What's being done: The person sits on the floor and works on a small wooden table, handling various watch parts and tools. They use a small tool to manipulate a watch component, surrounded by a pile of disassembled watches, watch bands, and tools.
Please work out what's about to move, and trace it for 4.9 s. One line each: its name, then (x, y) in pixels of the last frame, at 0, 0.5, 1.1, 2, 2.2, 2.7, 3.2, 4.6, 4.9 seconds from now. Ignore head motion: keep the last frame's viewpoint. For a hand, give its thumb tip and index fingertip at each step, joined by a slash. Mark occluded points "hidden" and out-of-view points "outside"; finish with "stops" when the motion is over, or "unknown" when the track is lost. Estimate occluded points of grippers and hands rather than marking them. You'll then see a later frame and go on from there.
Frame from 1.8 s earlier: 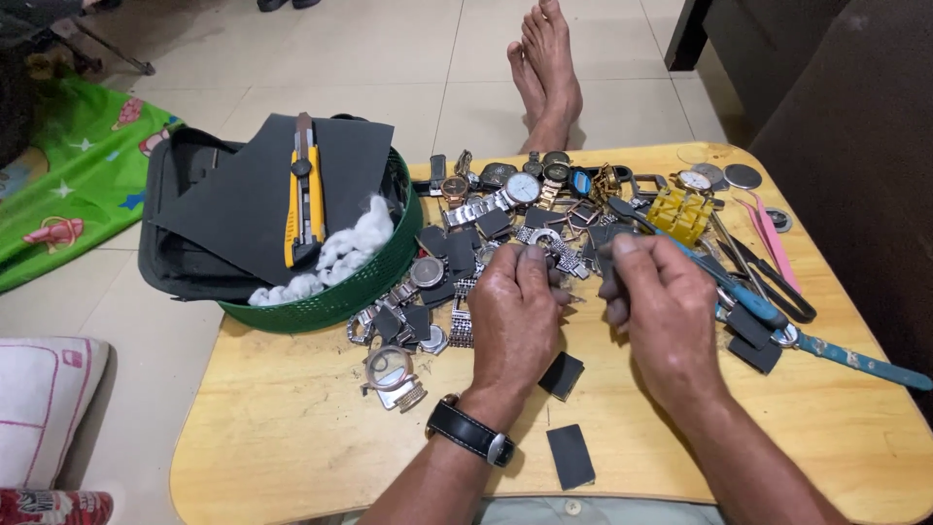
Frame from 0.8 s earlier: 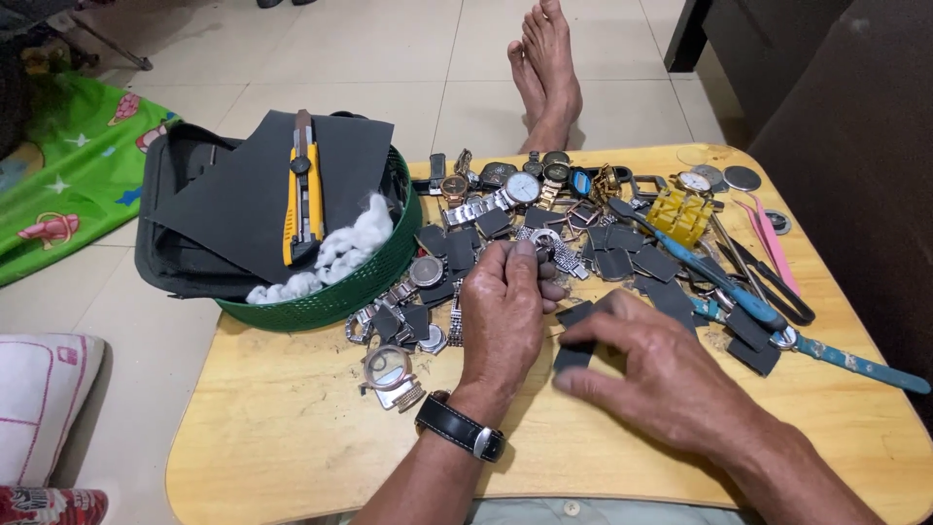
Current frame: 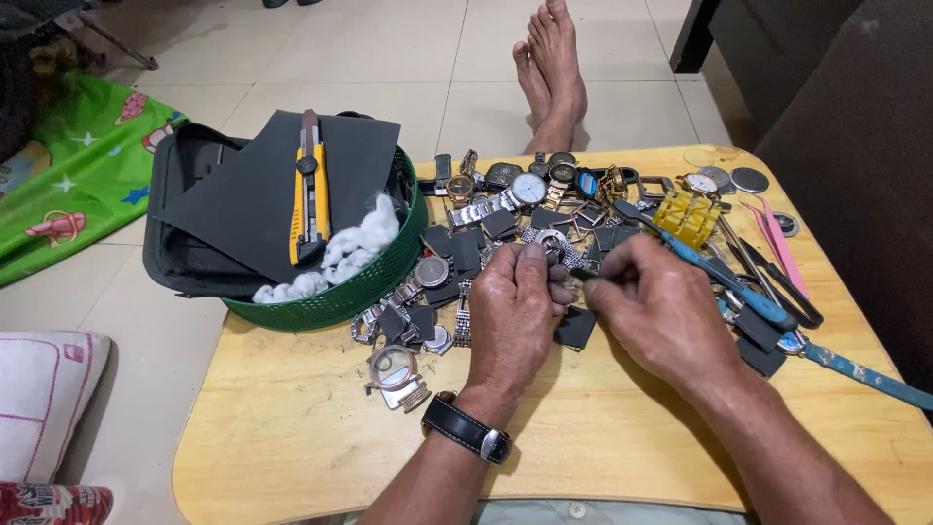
small metal watch case: (554, 267) (570, 275) (572, 275) (571, 279) (576, 286) (579, 285) (575, 281) (575, 283) (582, 286)
small dark sandpaper piece: (595, 277) (577, 261) (575, 264) (575, 265) (579, 267) (579, 263) (576, 262) (580, 269) (583, 266)
left hand: (529, 249)/(553, 264) (551, 266)/(571, 273) (558, 267)/(574, 276) (552, 271)/(573, 281) (558, 276)/(576, 287) (557, 274)/(577, 284) (554, 270)/(572, 282) (555, 272)/(574, 284) (564, 277)/(582, 287)
right hand: (599, 299)/(602, 280) (585, 244)/(588, 231) (572, 252)/(565, 261) (591, 261)/(576, 241) (591, 260)/(578, 243) (594, 257)/(573, 244) (586, 257)/(569, 242) (586, 259)/(591, 251) (591, 252)/(591, 247)

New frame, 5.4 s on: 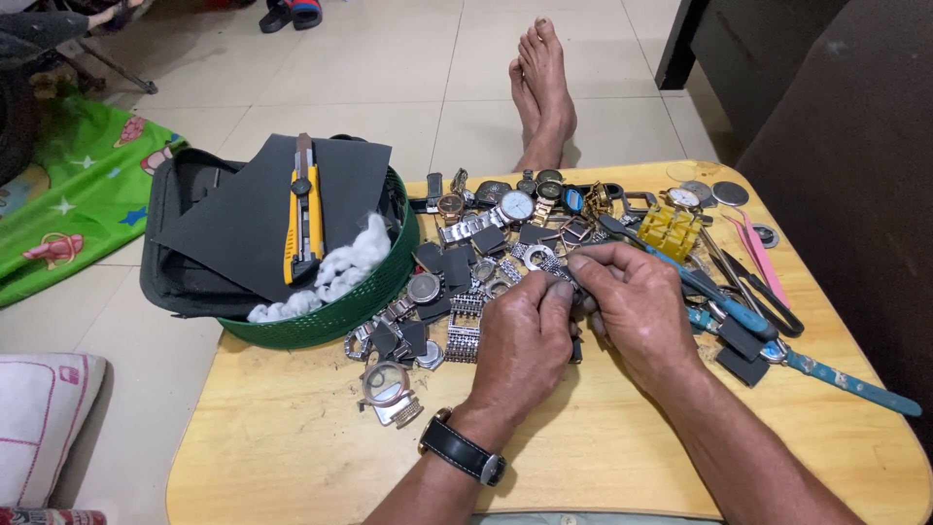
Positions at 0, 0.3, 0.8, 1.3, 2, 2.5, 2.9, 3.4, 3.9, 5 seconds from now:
left hand: (561, 288)/(575, 298) (557, 289)/(573, 300) (544, 279)/(559, 290) (547, 279)/(566, 289) (542, 274)/(563, 290) (553, 280)/(569, 296) (550, 281)/(569, 295) (545, 277)/(560, 286) (551, 279)/(565, 294) (547, 286)/(569, 296)

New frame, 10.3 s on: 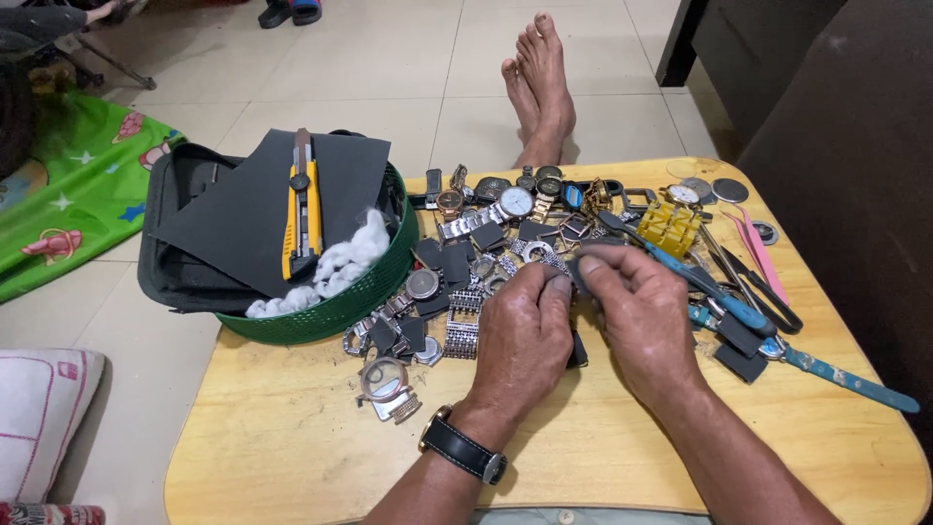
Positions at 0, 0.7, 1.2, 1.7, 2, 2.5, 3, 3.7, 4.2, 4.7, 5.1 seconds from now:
small metal watch case: (573, 290) (575, 289) (576, 287) (571, 280) (573, 284) (571, 287) (567, 282) (571, 284) (573, 285) (557, 280) (553, 274)
left hand: (559, 284)/(572, 293) (568, 278)/(576, 301) (556, 280)/(576, 288) (556, 276)/(576, 286) (558, 280)/(579, 292) (549, 276)/(569, 286) (553, 274)/(570, 287) (565, 293)/(582, 291) (554, 289)/(576, 293) (536, 262)/(553, 278) (528, 254)/(549, 276)

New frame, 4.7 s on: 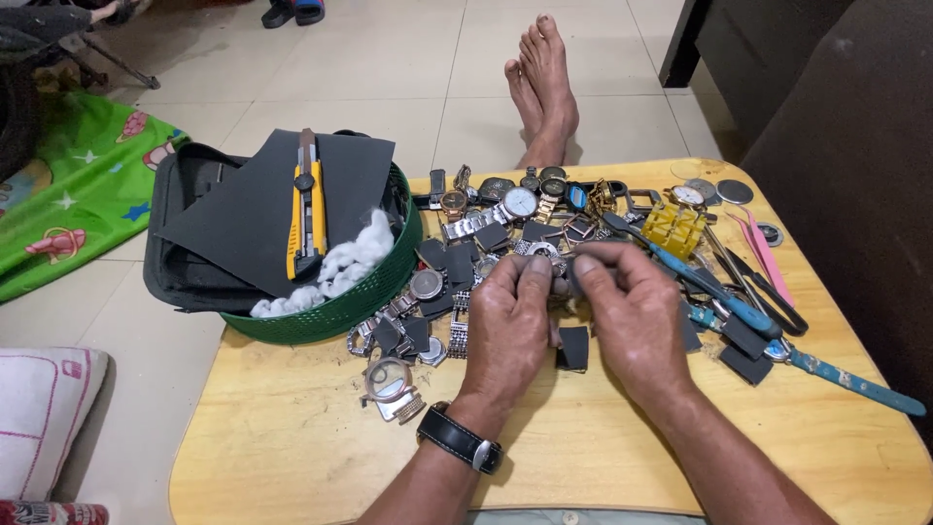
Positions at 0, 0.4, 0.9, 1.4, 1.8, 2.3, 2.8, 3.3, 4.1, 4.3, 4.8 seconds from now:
small metal watch case: (558, 280) (555, 274) (574, 277) (581, 271) (574, 273) (578, 276) (573, 285) (574, 285) (575, 284) (585, 286) (578, 280)
small dark sandpaper piece: (573, 276) (569, 274) (594, 266) (596, 259) (584, 266) (588, 276) (577, 283) (579, 274) stops
left hand: (537, 262)/(554, 278) (530, 254)/(551, 276) (552, 266)/(565, 278) (570, 274)/(586, 294) (565, 282)/(584, 288) (556, 285)/(579, 293) (555, 285)/(569, 292) (564, 290)/(578, 302) (558, 282)/(572, 293) (568, 288)/(581, 303) (554, 282)/(576, 295)
right hand: (591, 265)/(581, 250) (578, 263)/(573, 255) (601, 255)/(599, 241) (610, 248)/(611, 236) (589, 256)/(599, 241) (590, 257)/(600, 245) (582, 269)/(592, 242) (584, 272)/(580, 254) (582, 260)/(583, 252) (584, 251)/(589, 253) (587, 258)/(592, 241)

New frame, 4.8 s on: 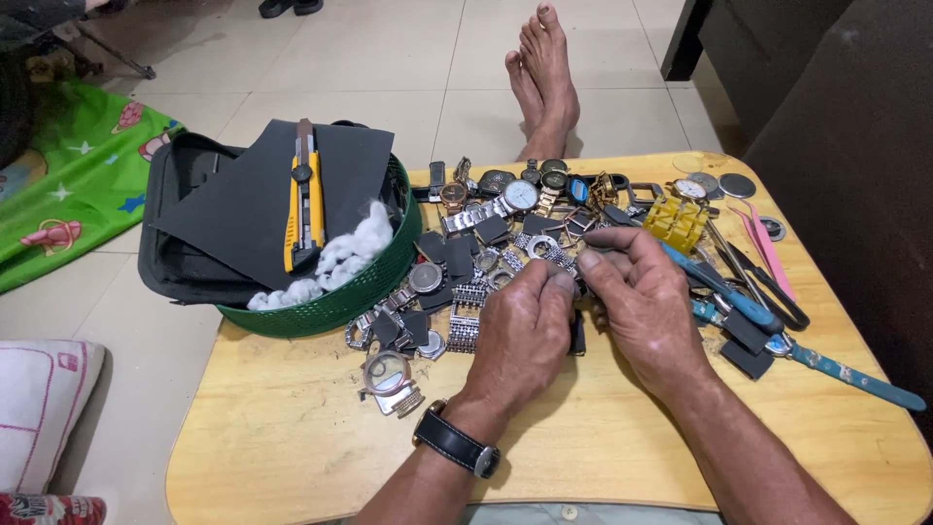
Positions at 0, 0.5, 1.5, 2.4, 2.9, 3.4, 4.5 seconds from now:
small metal watch case: (577, 279) (573, 279) (566, 281) (559, 276) (568, 277) (562, 277) (553, 278)
small dark sandpaper piece: (582, 268) (586, 257) (574, 262) (602, 257) (573, 263) (569, 264) (597, 254)
left hand: (553, 281)/(575, 293) (580, 279)/(577, 297) (541, 272)/(568, 295) (541, 272)/(567, 276) (548, 280)/(575, 282) (540, 273)/(562, 277) (531, 266)/(558, 275)
right hand: (586, 256)/(591, 239) (592, 242)/(590, 235) (584, 250)/(576, 246) (614, 230)/(613, 227) (579, 246)/(578, 241) (579, 248)/(575, 248) (605, 240)/(604, 230)

